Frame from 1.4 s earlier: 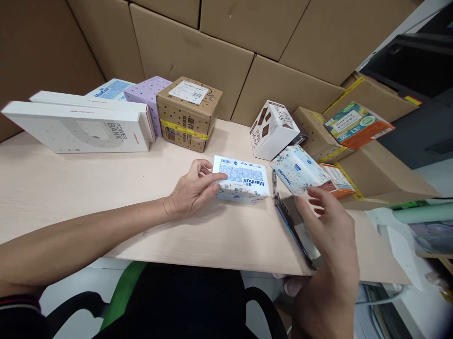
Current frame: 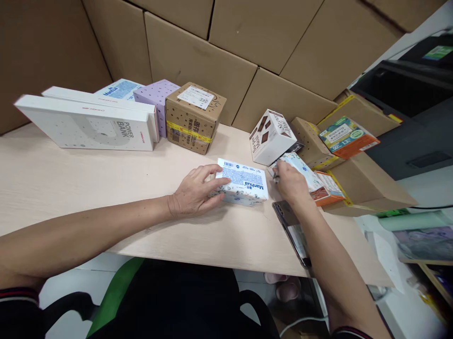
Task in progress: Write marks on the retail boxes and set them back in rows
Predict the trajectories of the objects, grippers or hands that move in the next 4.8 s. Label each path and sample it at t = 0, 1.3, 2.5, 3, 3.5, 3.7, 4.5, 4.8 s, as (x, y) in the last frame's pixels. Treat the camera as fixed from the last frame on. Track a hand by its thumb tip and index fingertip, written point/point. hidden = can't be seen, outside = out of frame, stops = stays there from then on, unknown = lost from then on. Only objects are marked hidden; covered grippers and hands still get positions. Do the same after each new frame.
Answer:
white and blue Manhua tissue pack: (242, 181) (239, 184) (244, 183) (244, 181) (244, 182) (243, 181) (232, 178) (233, 178)
black and clear pen: (273, 176) (283, 172) hidden (268, 197) stops
smartphone in clear case: (292, 232) (292, 232) (292, 232) (291, 222) (289, 221) (288, 220) (253, 212) (254, 213)
right hand: (275, 171)/(274, 170) (257, 169)/(257, 175) (279, 185)/(284, 190) (282, 228)/(299, 215) unknown

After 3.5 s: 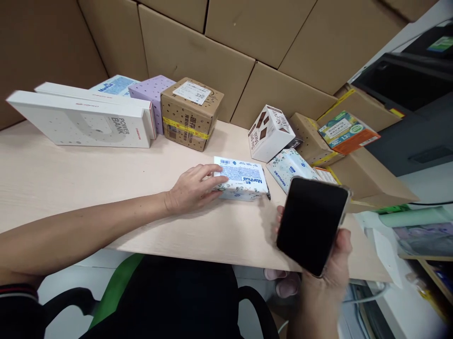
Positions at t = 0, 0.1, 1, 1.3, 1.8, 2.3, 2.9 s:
white and blue Manhua tissue pack: (241, 178) (239, 177) (229, 174) (229, 174) (228, 173) (239, 178) (238, 180)
smartphone in clear case: (285, 217) (282, 218) (225, 200) (225, 201) (225, 201) (263, 217) (283, 226)
left hand: (221, 190)/(225, 180) (221, 190)/(226, 180) (220, 190)/(225, 181) (221, 190)/(225, 181) (221, 191)/(226, 181) (218, 188)/(224, 179) (211, 180)/(224, 171)

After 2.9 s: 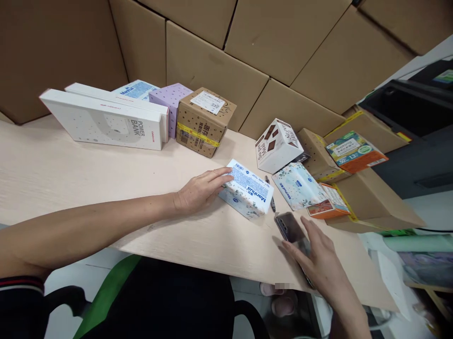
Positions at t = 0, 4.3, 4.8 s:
white and blue Manhua tissue pack: (246, 189) (259, 137) (259, 137)
brown dotted box with yellow tape: (205, 121) (236, 168) (242, 169)
left hand: (220, 187)/(233, 179) (208, 147)/(214, 135) (223, 198)/(243, 189)

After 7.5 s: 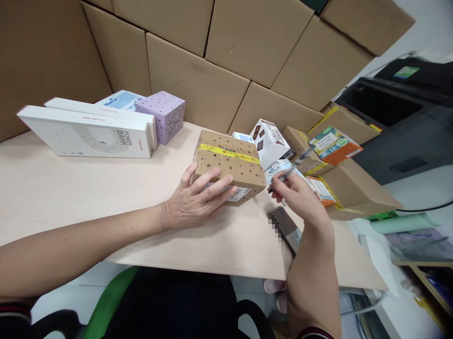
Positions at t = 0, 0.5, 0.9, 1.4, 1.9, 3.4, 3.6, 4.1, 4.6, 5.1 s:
black and clear pen: (290, 170) (263, 198) (257, 200) stops
smartphone in clear case: (286, 229) (286, 229) (286, 229) (290, 234) (328, 242) (246, 219) (247, 219) (249, 217) (295, 237) (282, 229)
left hand: (221, 203)/(234, 191) (221, 202)/(234, 190) (220, 202)/(235, 191) (220, 202)/(235, 192) (220, 201)/(234, 192) (220, 203)/(232, 194) (219, 202)/(232, 193) (220, 204)/(233, 194) (219, 199)/(234, 191) (216, 187)/(225, 167)
right hand: (272, 178)/(273, 182) (255, 197)/(264, 203) (276, 187)/(282, 196) (288, 244)/(292, 226) (337, 247)/(318, 213) (277, 195)/(242, 203) (279, 195)/(247, 194) (278, 196)/(245, 190) (294, 237)/(291, 214) (281, 238)/(287, 220)

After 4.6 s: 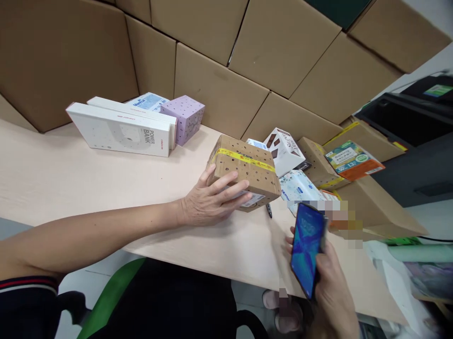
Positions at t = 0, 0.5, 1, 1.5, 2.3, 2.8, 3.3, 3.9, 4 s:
brown dotted box with yellow tape: (243, 172) (241, 168) (235, 160) (228, 141) (239, 136) stops
flat white power bank box: (122, 131) (122, 131) (122, 131) (122, 131) (116, 131) (207, 177) (230, 178) (234, 175) (235, 173)
smartphone in clear case: (308, 250) (291, 240) (310, 244) stops
left hand: (232, 202)/(249, 196) (231, 190)/(242, 172) (221, 164)/(220, 146) (222, 195)/(235, 195) (159, 138)/(157, 131) (232, 198)/(237, 181) (213, 145)/(211, 135) (211, 169)/(212, 148) (211, 168)/(212, 146)
right hand: (305, 249)/(302, 225) (289, 249)/(297, 232) (247, 196)/(266, 157) (223, 152)/(231, 131) (245, 210)/(248, 190) (230, 215)/(237, 190) (248, 195)/(245, 193) (259, 183)/(256, 182) (259, 183)/(256, 181)

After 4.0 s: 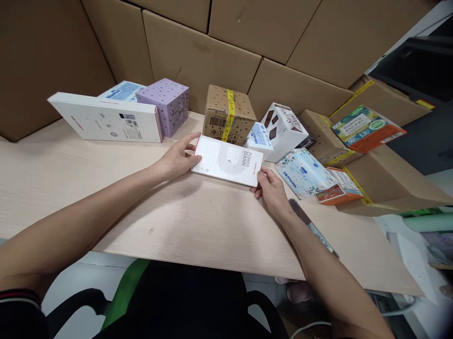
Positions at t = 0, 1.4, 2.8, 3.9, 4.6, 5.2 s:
flat white power bank box: (226, 161) (230, 160) (230, 167) (230, 181) (224, 179) (224, 176)
black and clear pen: hidden hidden (294, 177) (283, 179) (277, 176) (279, 180)
left hand: (202, 159)/(201, 134) (198, 130)/(204, 147) (213, 154)/(211, 156) (221, 180)/(224, 173) (225, 197)/(234, 195) (222, 196)/(235, 195)
right hand: (256, 169)/(254, 167) (256, 178)/(258, 163) (301, 163)/(297, 172) (259, 175)/(261, 178) (257, 174)/(258, 179) (274, 186)/(277, 180)

